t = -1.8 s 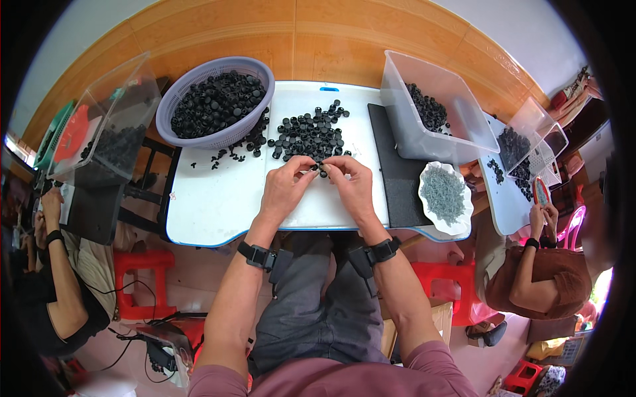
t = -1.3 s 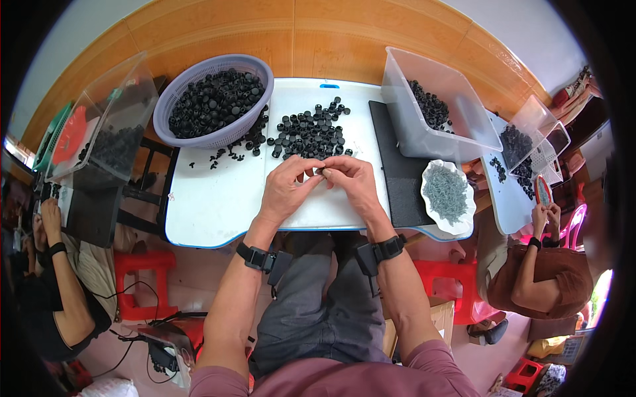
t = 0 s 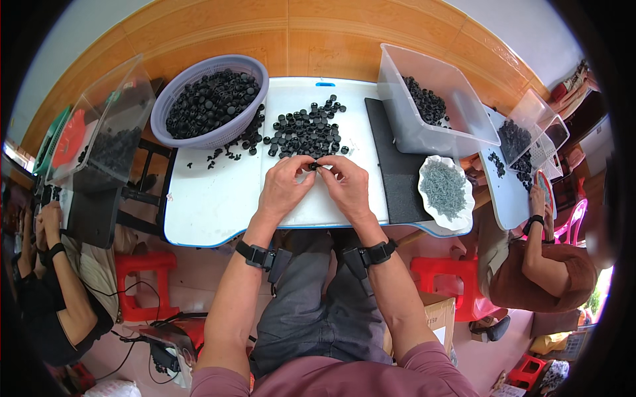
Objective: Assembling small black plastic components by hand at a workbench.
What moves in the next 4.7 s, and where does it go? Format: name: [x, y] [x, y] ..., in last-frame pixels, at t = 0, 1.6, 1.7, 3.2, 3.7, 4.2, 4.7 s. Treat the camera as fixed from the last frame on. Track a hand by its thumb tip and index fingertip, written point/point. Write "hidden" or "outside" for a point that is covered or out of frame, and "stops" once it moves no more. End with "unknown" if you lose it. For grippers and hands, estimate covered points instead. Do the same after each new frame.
left hand: [312, 174]/[311, 160] [312, 175]/[310, 164] [312, 175]/[310, 164] [307, 173]/[312, 162] [311, 172]/[310, 160] [308, 168]/[307, 159] [285, 150]/[280, 142]
right hand: [320, 169]/[321, 161] [322, 171]/[320, 167] [321, 171]/[319, 167] [319, 170]/[318, 165] [318, 171]/[319, 166] [317, 167]/[317, 163] [336, 161]/[338, 158]

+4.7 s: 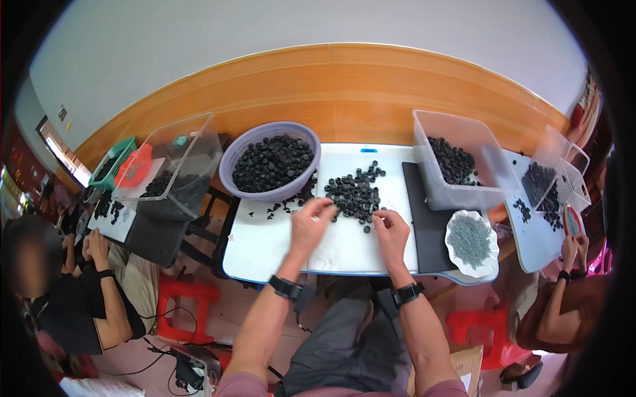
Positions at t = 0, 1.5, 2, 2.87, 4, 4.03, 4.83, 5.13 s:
left hand: [331, 206]/[327, 199] [368, 229]/[366, 219] [367, 231]/[368, 222] [344, 218]/[348, 211] [358, 228]/[356, 219] stops
right hand: [374, 217]/[376, 214] [392, 197]/[393, 195] [391, 210]/[391, 207] [387, 210]/[387, 208] [381, 213]/[380, 210] [380, 214]/[379, 211] [366, 223]/[366, 219] [366, 225]/[366, 221]

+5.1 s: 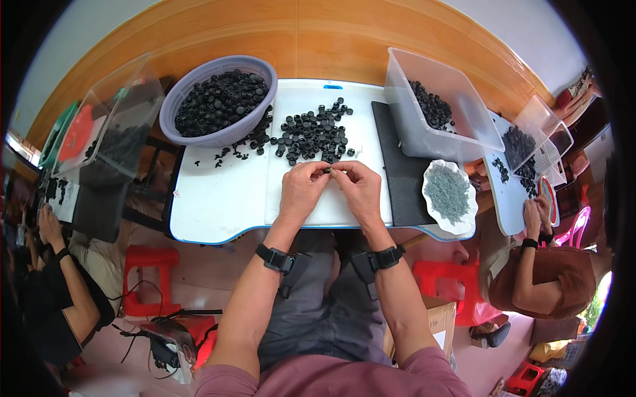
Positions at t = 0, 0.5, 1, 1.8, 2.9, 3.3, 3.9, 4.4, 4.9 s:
right hand: [334, 172]/[334, 167] [334, 171]/[334, 166] [337, 169]/[334, 165] [350, 163]/[350, 157] [339, 172]/[341, 163] stops

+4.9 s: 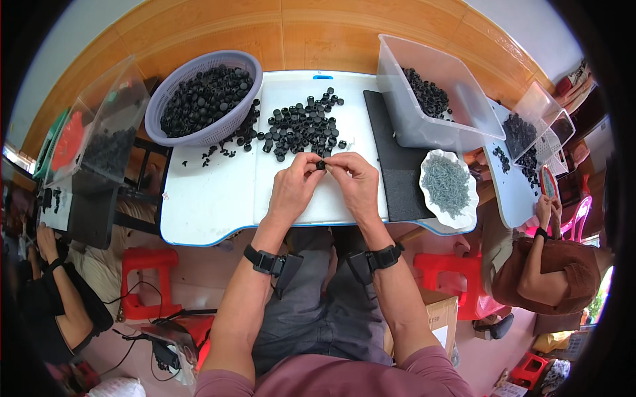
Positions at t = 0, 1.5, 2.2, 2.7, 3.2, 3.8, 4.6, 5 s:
left hand: [321, 171]/[316, 160] [318, 168]/[318, 161] [316, 168]/[316, 160] [236, 100]/[235, 78] [223, 98]/[223, 84] [218, 108]/[217, 86] [286, 166]/[271, 159] [297, 177]/[290, 165]
right hand: [331, 166]/[329, 159] [324, 171]/[319, 158] [342, 160]/[340, 155] [337, 155]/[334, 151] [342, 162]/[340, 158] [342, 165]/[338, 160] [349, 155]/[347, 149] [347, 154]/[345, 148]

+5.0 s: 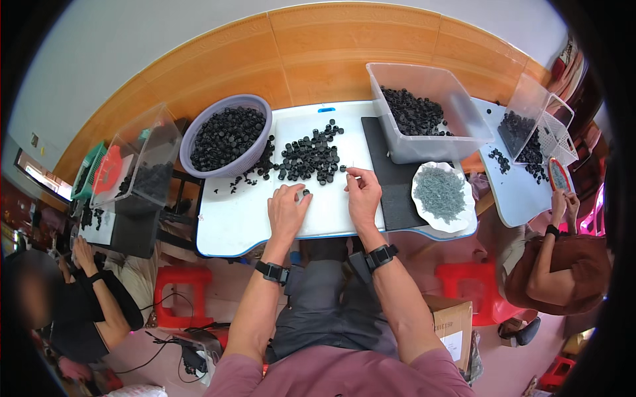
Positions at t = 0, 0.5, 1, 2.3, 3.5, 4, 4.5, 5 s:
small black plastic cap: [306, 193] [309, 191] [311, 191] [307, 190] [334, 194] [329, 193] [325, 189] [331, 190]
left hand: [310, 199]/[303, 189] [311, 197]/[306, 189] [313, 197]/[307, 190] [295, 184]/[288, 178] [334, 199]/[331, 190] [331, 196]/[327, 189] [327, 195]/[324, 186] [333, 195]/[332, 185]
right hand: [349, 176]/[347, 170] [366, 169]/[366, 160] [365, 167]/[365, 166] [356, 183]/[353, 178] [340, 192]/[338, 188] stops

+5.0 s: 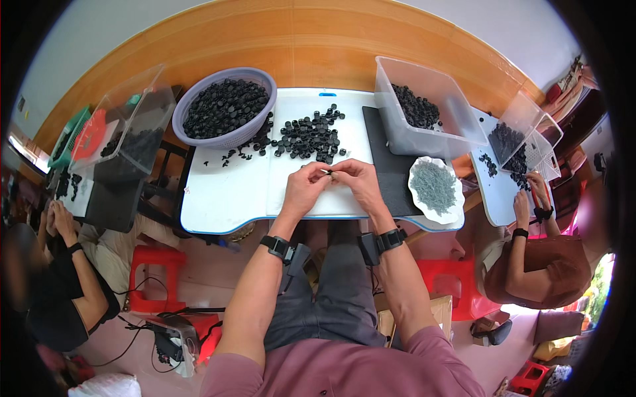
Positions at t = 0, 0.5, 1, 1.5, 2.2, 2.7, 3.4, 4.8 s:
small black plastic cap: [328, 173] [307, 167] [322, 169] [324, 175] stops
left hand: [329, 177]/[329, 168] [307, 174]/[299, 159] [325, 176]/[320, 167] [325, 182]/[323, 169] [322, 181]/[321, 171] stops
right hand: [334, 173]/[331, 169] [346, 168]/[344, 163] [342, 170]/[341, 163] [333, 176]/[331, 169] [331, 177]/[330, 171] [332, 177]/[330, 171] [332, 178]/[329, 172] [330, 179]/[329, 176]

